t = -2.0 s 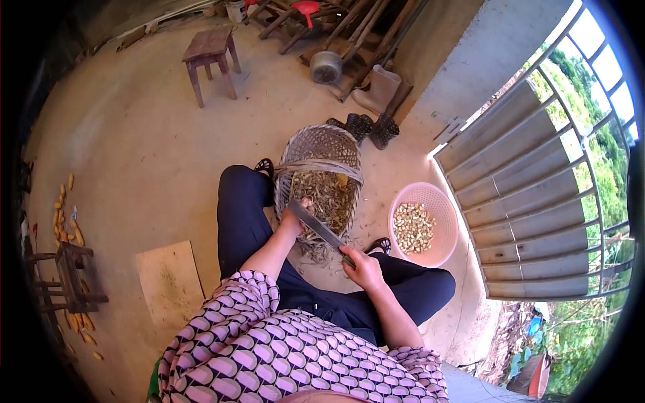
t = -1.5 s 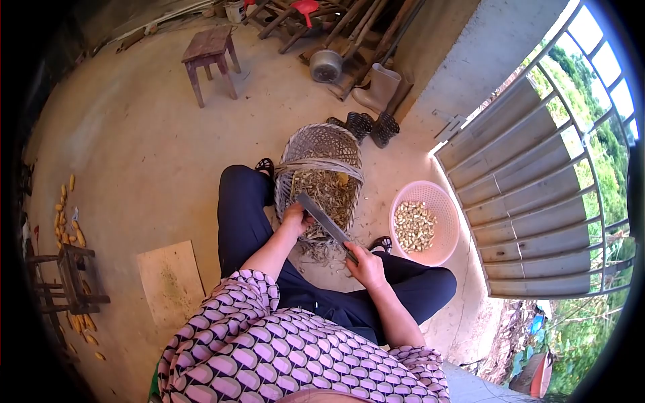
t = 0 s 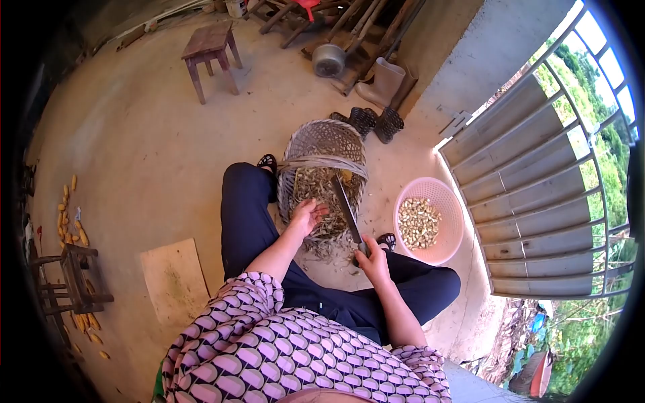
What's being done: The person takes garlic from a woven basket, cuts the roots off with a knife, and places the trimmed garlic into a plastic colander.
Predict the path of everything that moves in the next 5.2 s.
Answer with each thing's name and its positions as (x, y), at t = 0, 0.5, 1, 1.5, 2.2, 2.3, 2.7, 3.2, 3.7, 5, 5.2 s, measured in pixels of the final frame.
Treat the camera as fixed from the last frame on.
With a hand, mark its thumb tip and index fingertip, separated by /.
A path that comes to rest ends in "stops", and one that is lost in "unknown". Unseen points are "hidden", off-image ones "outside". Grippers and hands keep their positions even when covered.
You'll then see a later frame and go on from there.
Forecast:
dark metal cleaver: (349, 216) (335, 224) (343, 220) (364, 208) (355, 206) (356, 204) (366, 204) (363, 199) (350, 206) (348, 213) (358, 214)
small garlic bulb: (315, 210) (311, 206) (328, 216) (344, 227) hidden hidden hidden hidden hidden hidden hidden
small garlic bulb: hidden hidden hidden hidden hidden hidden hidden (322, 217) (326, 196) (337, 207) (329, 205)
left hand: (315, 198)/(317, 201) (311, 200)/(311, 200) (325, 210)/(329, 210) (343, 220)/(344, 220) (312, 189)/(317, 179) (316, 192)/(321, 185) (328, 228)/(329, 225) (324, 214)/(323, 214) (323, 190)/(323, 190) (332, 202)/(332, 203) (323, 201)/(324, 203)
right hand: (357, 253)/(362, 238) (350, 259)/(353, 243) (354, 253)/(358, 238) (354, 239)/(365, 225) (352, 244)/(361, 226) (354, 242)/(362, 225) (360, 234)/(368, 221) (358, 231)/(365, 219) (353, 248)/(359, 231) (354, 248)/(359, 233) (359, 247)/(363, 233)

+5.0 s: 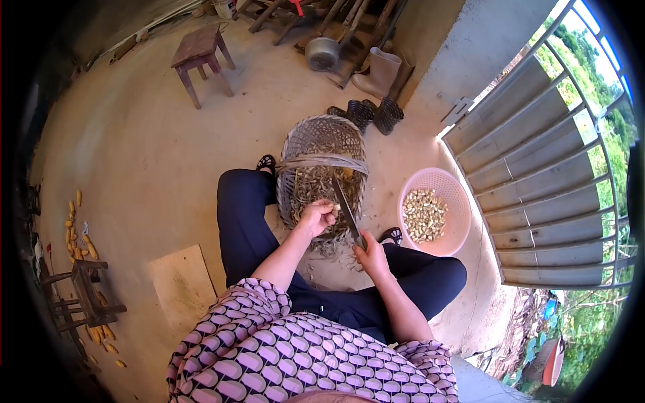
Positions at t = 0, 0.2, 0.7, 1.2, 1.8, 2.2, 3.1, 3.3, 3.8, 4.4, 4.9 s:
dark metal cleaver: (348, 213) (358, 214) (347, 213) (344, 214) (330, 225) (337, 220) (376, 207) (375, 203) (373, 207) (379, 194) (368, 205)
small garlic bulb: (336, 208) (328, 206) (316, 207) (319, 209) (310, 208) (320, 207) hidden hidden hidden hidden hidden
small garlic bulb: hidden hidden hidden hidden hidden hidden hidden hidden (318, 160) (326, 190) (338, 197)
left hand: (331, 203)/(331, 204) (321, 201)/(323, 204) (313, 196)/(315, 207) (316, 204)/(319, 202) (312, 202)/(311, 203) (321, 202)/(321, 202) (325, 186)/(326, 181) (324, 174)/(326, 178) (320, 166)/(317, 159) (331, 191)/(325, 186) (337, 201)/(336, 189)
right hand: (355, 249)/(360, 233) (360, 248)/(364, 233) (353, 250)/(359, 234) (353, 251)/(358, 234) (348, 258)/(349, 240) (350, 253)/(354, 235) (372, 236)/(378, 227) (371, 229)/(377, 219) (369, 230)/(376, 222) (373, 223)/(382, 214) (366, 246)/(372, 230)

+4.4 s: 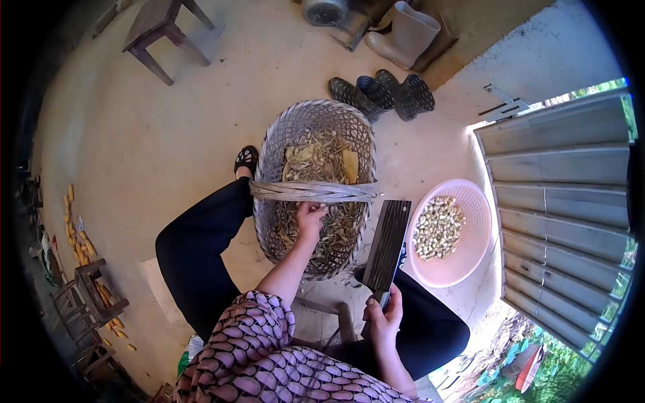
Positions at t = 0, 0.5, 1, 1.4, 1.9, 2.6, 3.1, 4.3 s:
dark metal cleaver: (386, 255) (366, 283) (342, 309) (308, 317) (305, 313) (340, 294) (322, 299) (344, 292)
small garlic bulb: (319, 207) (329, 255) (304, 268) (299, 265) (302, 266) (306, 268) (290, 252) (292, 254)
left hand: (326, 210)/(319, 201) (326, 262)/(327, 241) (295, 266)/(303, 260) (299, 258)/(301, 260) (288, 251)/(293, 251) (306, 268)/(306, 266) (291, 250)/(291, 243) (288, 251)/(294, 247)
right hand: (370, 301)/(384, 284) (357, 325)/(368, 308) (350, 345)/(357, 332) (332, 350)/(333, 340) (334, 345)/(331, 338) (344, 328)/(353, 312) (332, 335)/(340, 318) (344, 327)/(354, 310)

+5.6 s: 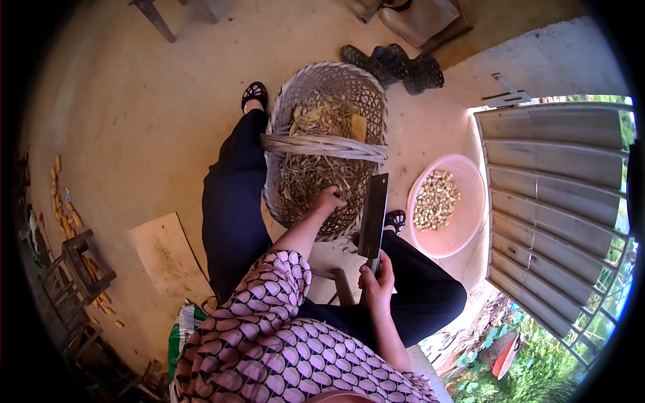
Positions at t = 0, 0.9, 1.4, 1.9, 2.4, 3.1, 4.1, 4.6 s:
dark metal cleaver: (373, 223) (386, 244) (378, 227) (377, 224) (381, 235) (337, 272) (369, 244) (342, 251)
small garlic bulb: hidden hidden hidden hidden (335, 193) (311, 213) (330, 222) (321, 208)
left hand: (344, 201)/(337, 188) (321, 204)/(316, 183) (332, 198)/(335, 194) (339, 192)/(334, 185) (333, 191)/(330, 191) (310, 207)/(311, 211) (324, 220)/(324, 216) (317, 207)/(320, 203)
right hand: (364, 268)/(374, 251) (371, 282)/(383, 265) (366, 272)/(377, 255) (366, 269)/(377, 253) (368, 278)/(379, 260) (347, 305)/(354, 292) (360, 286)/(372, 267) (346, 293)/(353, 272)

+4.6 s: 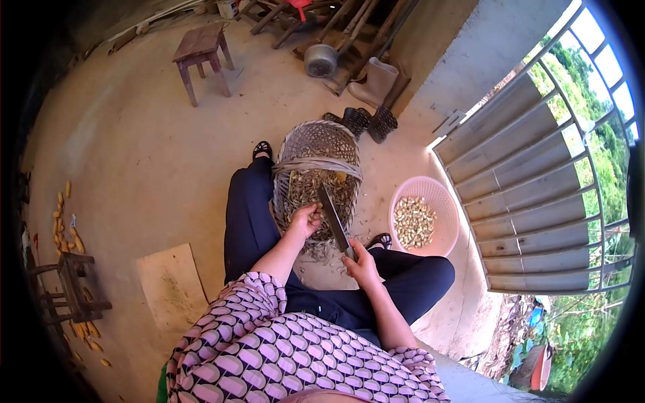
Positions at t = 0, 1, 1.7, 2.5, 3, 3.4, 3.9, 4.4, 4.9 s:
dark metal cleaver: (336, 222) (342, 222) (327, 228) (361, 215) (359, 213) (361, 207) (342, 218) (331, 225) (329, 222)
small garlic bulb: hidden hidden hidden hidden hidden (328, 206) (325, 203) (309, 203) (305, 204)
left hand: (315, 206)/(317, 203) (316, 202)/(317, 202) (310, 209)/(309, 207) (312, 198)/(315, 202) (332, 218)/(327, 217) (328, 203)/(328, 202) (325, 208)/(322, 201) (312, 207)/(314, 200) (309, 209)/(311, 203)
right hand: (343, 259)/(347, 242) (346, 258)/(352, 242) (343, 263)/(345, 245) (358, 249)/(364, 234) (358, 245)/(364, 232) (358, 240)/(364, 228) (350, 258)/(355, 242) (347, 264)/(349, 246) (348, 261)/(349, 244)

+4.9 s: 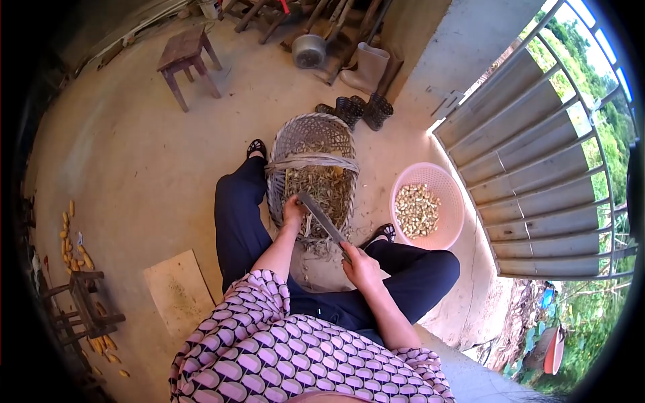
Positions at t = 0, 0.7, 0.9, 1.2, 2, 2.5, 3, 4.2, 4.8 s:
dark metal cleaver: (324, 222) (325, 223) (332, 224) (346, 219) (363, 200) (354, 200) (344, 203) (322, 221) (339, 218)
small garlic bulb: (300, 203) (301, 203) (313, 205) (322, 203) (344, 228) (338, 227) (332, 219) (305, 209) (326, 210)
left hand: (305, 207)/(306, 201) (306, 206)/(309, 201) (314, 210)/(314, 206) (320, 204)/(322, 201) (340, 232)/(342, 227) (339, 231)/(339, 227) (328, 222)/(329, 215) (301, 201)/(302, 200) (323, 209)/(324, 206)
right hand: (345, 261)/(345, 244) (346, 263)/(346, 244) (347, 258)/(349, 240) (351, 254)/(357, 238) (349, 236)/(365, 220) (347, 237)/(359, 222) (341, 242)/(352, 226) (335, 256)/(339, 239) (344, 250)/(350, 235)

